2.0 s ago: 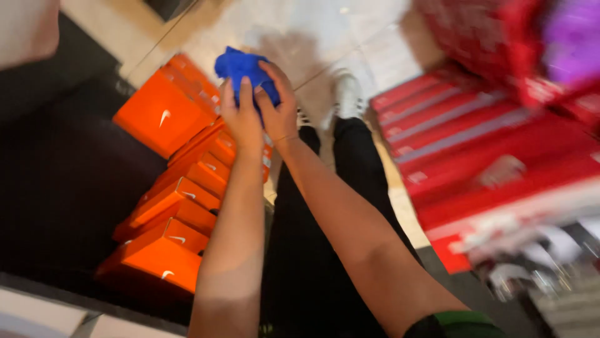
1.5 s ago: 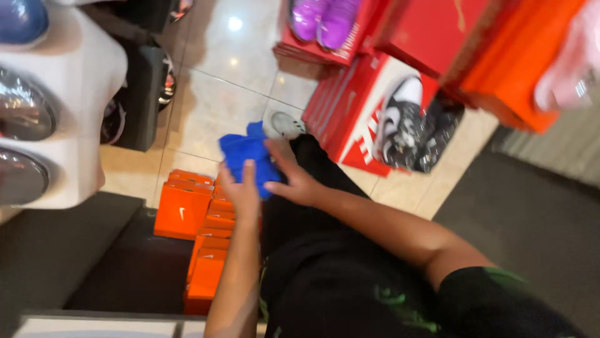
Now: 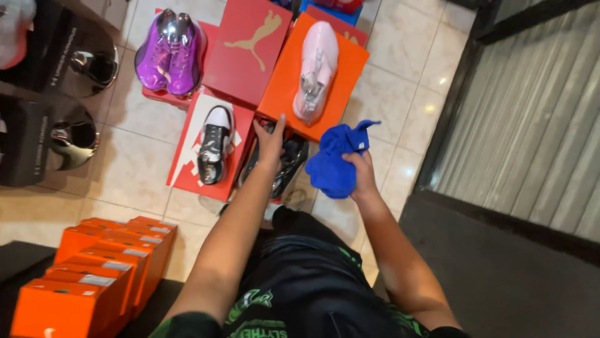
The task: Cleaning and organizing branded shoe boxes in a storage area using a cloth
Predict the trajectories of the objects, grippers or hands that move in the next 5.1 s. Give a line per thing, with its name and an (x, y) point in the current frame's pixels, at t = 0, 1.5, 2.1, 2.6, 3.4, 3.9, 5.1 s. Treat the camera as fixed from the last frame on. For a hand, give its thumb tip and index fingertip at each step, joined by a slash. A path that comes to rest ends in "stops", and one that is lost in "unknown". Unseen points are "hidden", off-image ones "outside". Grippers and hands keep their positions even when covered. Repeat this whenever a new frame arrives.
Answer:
blue cleaning cloth: (337, 160) (329, 178) (214, 160) (184, 183) (122, 192) (84, 185) (55, 223)
plain-lidded orange shoe box: (314, 75) (239, 132) (67, 180) (22, 211) outside outside (23, 258)
pink sneaker in plastic wrap: (316, 71) (242, 117) (61, 171) (15, 203) outside outside (22, 264)
left hand: (284, 114)/(256, 121) (201, 157)/(186, 150) (26, 199)/(25, 181) outside outside outside (68, 218)/(54, 242)
right hand: (343, 155)/(347, 140) (333, 170)/(328, 150) (182, 126)/(207, 124) (150, 172)/(170, 158) (81, 185)/(106, 166) (54, 183)/(73, 169) (50, 225)/(62, 220)

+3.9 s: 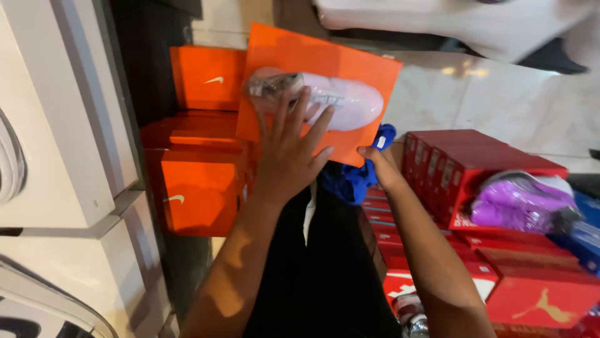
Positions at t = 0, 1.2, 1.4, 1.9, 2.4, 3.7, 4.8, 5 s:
blue cleaning cloth: (356, 174) (264, 81) (262, 86) (259, 118) (252, 85) (362, 160) outside outside
plain-lidded orange shoe box: (317, 94) (213, 70) (210, 72) (206, 72) (202, 75) (209, 67) stops
pink sneaker in plastic wrap: (317, 99) (203, 71) (204, 72) (200, 75) (193, 77) (201, 79) stops
left hand: (327, 144)/(329, 107) (269, 84)/(232, 76) (272, 82)/(239, 76) (266, 78)/(239, 81) (259, 77)/(230, 79) (350, 163)/(347, 152) (404, 324)/(412, 303) (414, 299)/(427, 269)
right hand: (356, 145)/(364, 132) (265, 85)/(266, 83) (294, 99)/(294, 97) (311, 116)/(309, 114) (289, 110)/(289, 111) (362, 154)/(362, 149) outside outside

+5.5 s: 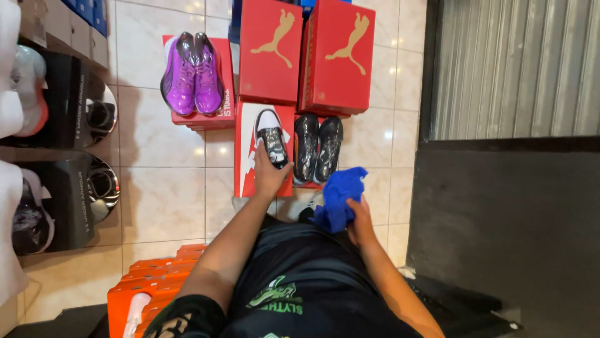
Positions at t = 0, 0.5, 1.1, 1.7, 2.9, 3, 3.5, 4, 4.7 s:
blue cleaning cloth: (339, 199) (362, 161) (360, 155) (341, 175) (325, 154) (322, 147) (359, 138) (411, 134) (302, 174)
black and white sneaker: (271, 140) (271, 133) (266, 143) (266, 143) (272, 137) (272, 136) (318, 115) (347, 62) (347, 64)
left hand: (294, 163)/(260, 137) (295, 149)/(258, 134) (247, 155)/(236, 150) (250, 166)/(236, 169) (289, 146)/(256, 129) (284, 148)/(256, 132) (322, 116)/(303, 99) (362, 72)/(334, 57) (256, 170)/(241, 173)
right hand: (348, 199)/(350, 184) (367, 160)/(362, 147) (367, 152)/(362, 140) (345, 172)/(343, 162) (328, 156)/(332, 142) (325, 151)/(328, 140) (376, 135)/(377, 119) (419, 134)/(419, 126) (296, 167)/(295, 155)

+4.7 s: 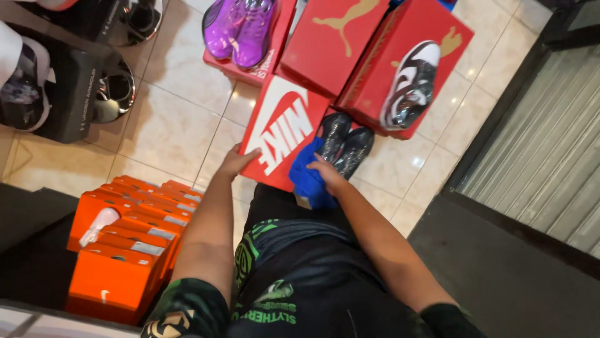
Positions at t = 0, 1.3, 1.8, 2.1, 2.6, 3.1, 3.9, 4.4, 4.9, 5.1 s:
blue cleaning cloth: (309, 175) (351, 194) (337, 130) (270, 121) (278, 95) (273, 90) (253, 108) (292, 95) (291, 140) (279, 159)
red Nike box with large white logo: (283, 133) (348, 23) (353, 29) stops
red Puma box with white logo: hidden (285, 126) (285, 126) (271, 135) (261, 134) (252, 133) stops
left hand: (265, 150)/(250, 145) (309, 43)/(296, 32) (255, 167)/(242, 172) (256, 146)/(240, 154) (255, 145)/(239, 152) (245, 150)/(233, 151) (247, 152)/(234, 153) (242, 149)/(231, 153) stops
right hand: (307, 165)/(311, 151) (360, 207)/(364, 183) (343, 150)/(350, 125) (271, 139)/(261, 111) (262, 114)/(257, 96) (269, 111)/(257, 96) (248, 122)/(234, 114) (282, 87)/(288, 67) (290, 120)/(294, 120) (273, 146)/(275, 153)

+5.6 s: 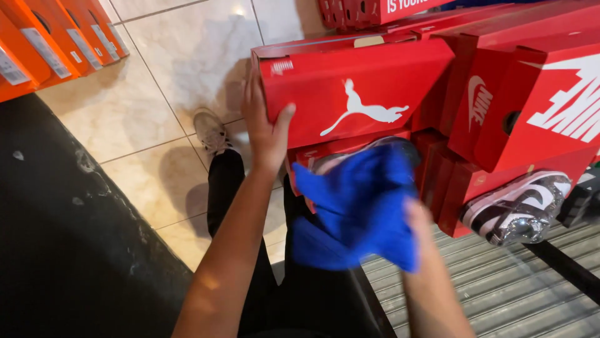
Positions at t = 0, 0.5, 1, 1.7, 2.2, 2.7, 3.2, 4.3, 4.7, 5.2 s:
blue cleaning cloth: (356, 208) (386, 149) (315, 175) (362, 129) (391, 118) (381, 108) (267, 175) (171, 123) (159, 137) (138, 136)
red Puma box with white logo: (352, 94) (339, 132) (319, 129) (331, 120) (344, 93) (336, 110) (184, 185) (89, 109) (81, 114) (70, 123)
left hand: (296, 102)/(259, 64) (317, 252)/(303, 203) (297, 198)/(298, 202) (295, 193)/(294, 184) (283, 91)/(250, 68) (260, 101)/(252, 88) (88, 183)/(91, 169) (125, 123)/(97, 115) (141, 119)/(115, 104) (116, 124)/(99, 113)
right hand: (393, 196)/(358, 166) (407, 154)/(407, 154) (326, 197)/(314, 183) (391, 130)/(391, 115) (410, 83)/(425, 63) (392, 84)/(404, 65) (256, 167)/(255, 128) (178, 107)/(182, 100) (154, 132)/(160, 110) (138, 134)/(143, 111)

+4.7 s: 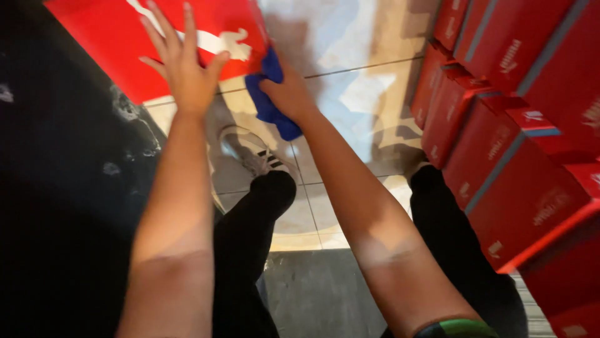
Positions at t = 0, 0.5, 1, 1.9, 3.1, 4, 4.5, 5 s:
blue cleaning cloth: (272, 94) (239, 87) (524, 287) outside outside (542, 108) (487, 113) (497, 139)
red Puma box with white logo: (164, 39) (134, 51) (232, 48) stops
red Puma box with white logo: (534, 25) (534, 25) (534, 25) (534, 25) (544, 97) (585, 91) (573, 93) outside
left hand: (233, 47)/(191, 6) (180, 43)/(148, 12) (442, 116)/(430, 86) (526, 116)/(511, 85) (516, 126)/(508, 98) (533, 105)/(523, 76) (520, 100)/(492, 67) (498, 152)/(482, 126)
right hand: (267, 86)/(275, 42) (239, 82)/(252, 40) (534, 291)/(550, 245) (577, 120)/outside outside (568, 103)/(542, 102) (498, 106)/(486, 96) (580, 183)/(572, 140)

